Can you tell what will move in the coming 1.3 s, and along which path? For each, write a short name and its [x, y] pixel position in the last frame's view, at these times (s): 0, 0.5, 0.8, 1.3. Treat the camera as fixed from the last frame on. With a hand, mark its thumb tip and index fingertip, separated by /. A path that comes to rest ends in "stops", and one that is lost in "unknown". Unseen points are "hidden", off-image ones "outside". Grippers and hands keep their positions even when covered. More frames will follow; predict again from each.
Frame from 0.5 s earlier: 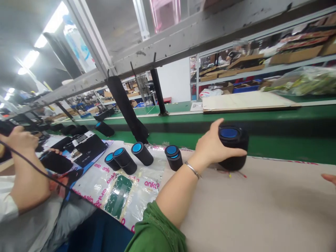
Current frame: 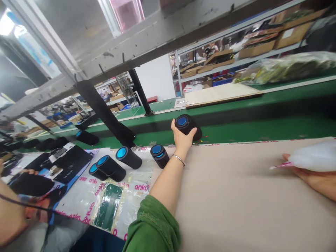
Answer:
left hand: [195, 129]/[172, 120] [192, 132]/[173, 122] [190, 132]/[172, 125] [185, 130]/[170, 122]

